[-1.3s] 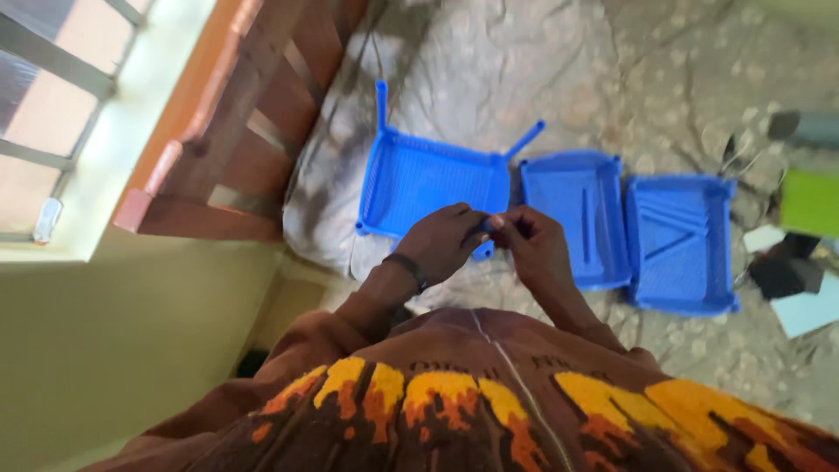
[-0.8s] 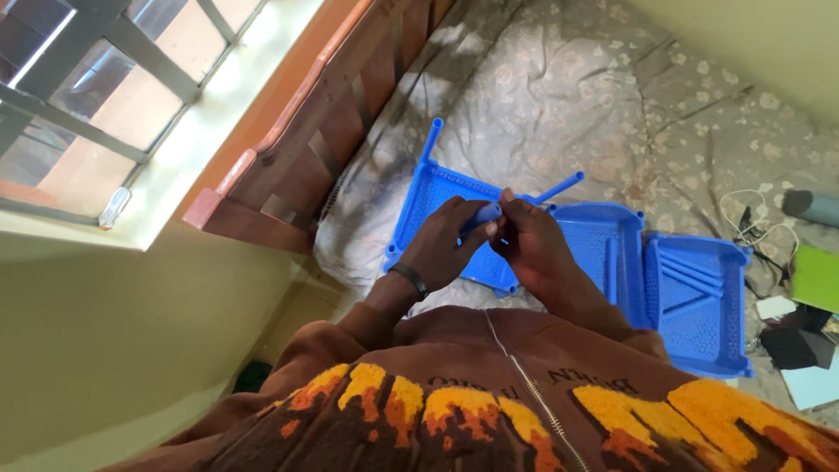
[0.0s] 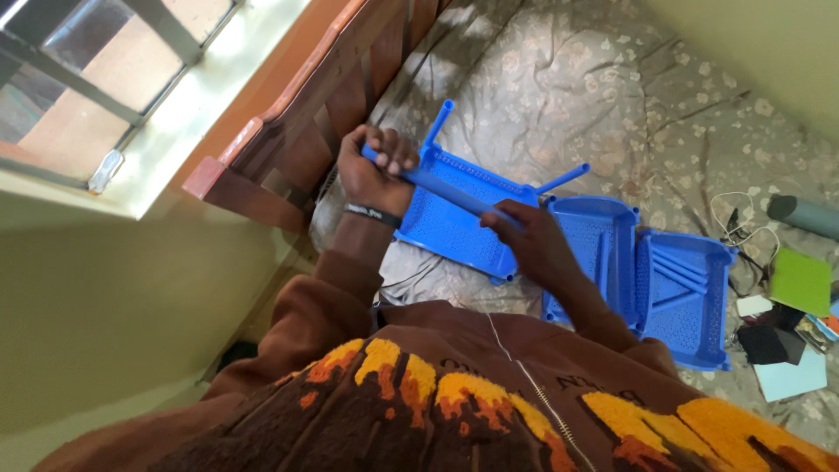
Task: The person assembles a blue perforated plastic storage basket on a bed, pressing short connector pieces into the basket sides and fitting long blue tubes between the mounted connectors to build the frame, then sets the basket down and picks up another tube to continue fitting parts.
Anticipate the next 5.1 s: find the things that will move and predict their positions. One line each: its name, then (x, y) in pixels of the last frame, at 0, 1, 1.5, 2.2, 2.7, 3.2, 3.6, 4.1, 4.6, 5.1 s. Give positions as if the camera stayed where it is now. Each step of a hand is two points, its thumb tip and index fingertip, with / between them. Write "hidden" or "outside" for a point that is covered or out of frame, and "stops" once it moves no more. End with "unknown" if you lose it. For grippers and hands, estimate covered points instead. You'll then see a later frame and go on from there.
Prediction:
long blue plastic tube: (442, 189) (437, 213) (451, 213) (462, 220) (482, 226) (493, 176) (454, 175) (493, 166) (426, 173) (442, 161)
blue perforated basket with attached tubes: (464, 216) (464, 216) (464, 216) (464, 216) (462, 201) (470, 188) (474, 162) (443, 239) (444, 174) (440, 182)
left hand: (360, 124)/(370, 148) (415, 155)/(420, 197) (336, 133)/(355, 158) (396, 212)/(397, 214) (412, 206)/(396, 198) (454, 192)/(446, 185) (457, 148)/(455, 143) (422, 161)/(432, 178) (408, 150)/(402, 153) (412, 153)/(398, 145)
right hand: (488, 216)/(489, 232) (497, 191)/(481, 201) (480, 239)/(485, 253) (476, 249)/(480, 268) (488, 253)/(486, 266) (468, 230)/(485, 228) (449, 220)/(460, 213) (456, 211)/(468, 218) (437, 204)/(447, 203) (448, 221)/(458, 200)

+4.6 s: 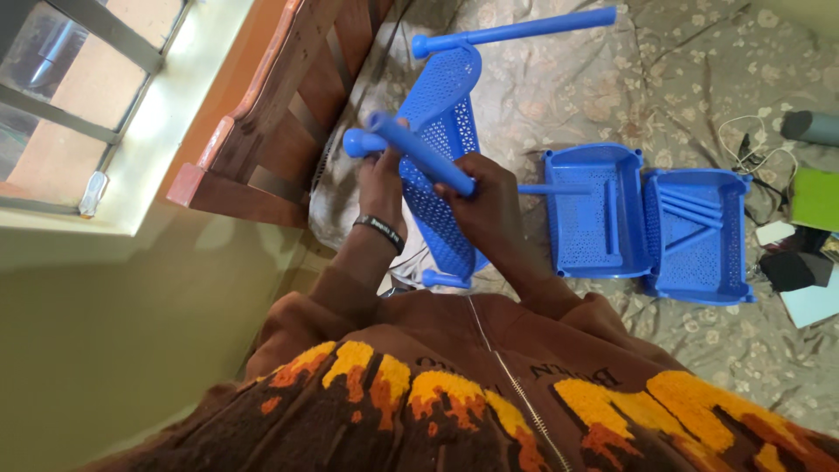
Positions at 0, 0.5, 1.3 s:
long blue plastic tube: (422, 153) (436, 137) (470, 175)
blue perforated basket with attached tubes: (440, 151) (439, 155) (399, 130)
left hand: (399, 131)/(394, 135) (404, 133)/(388, 127) (361, 122)/(348, 120)
right hand: (439, 184)/(450, 181) (455, 200)/(461, 175) (505, 205)/(509, 184)

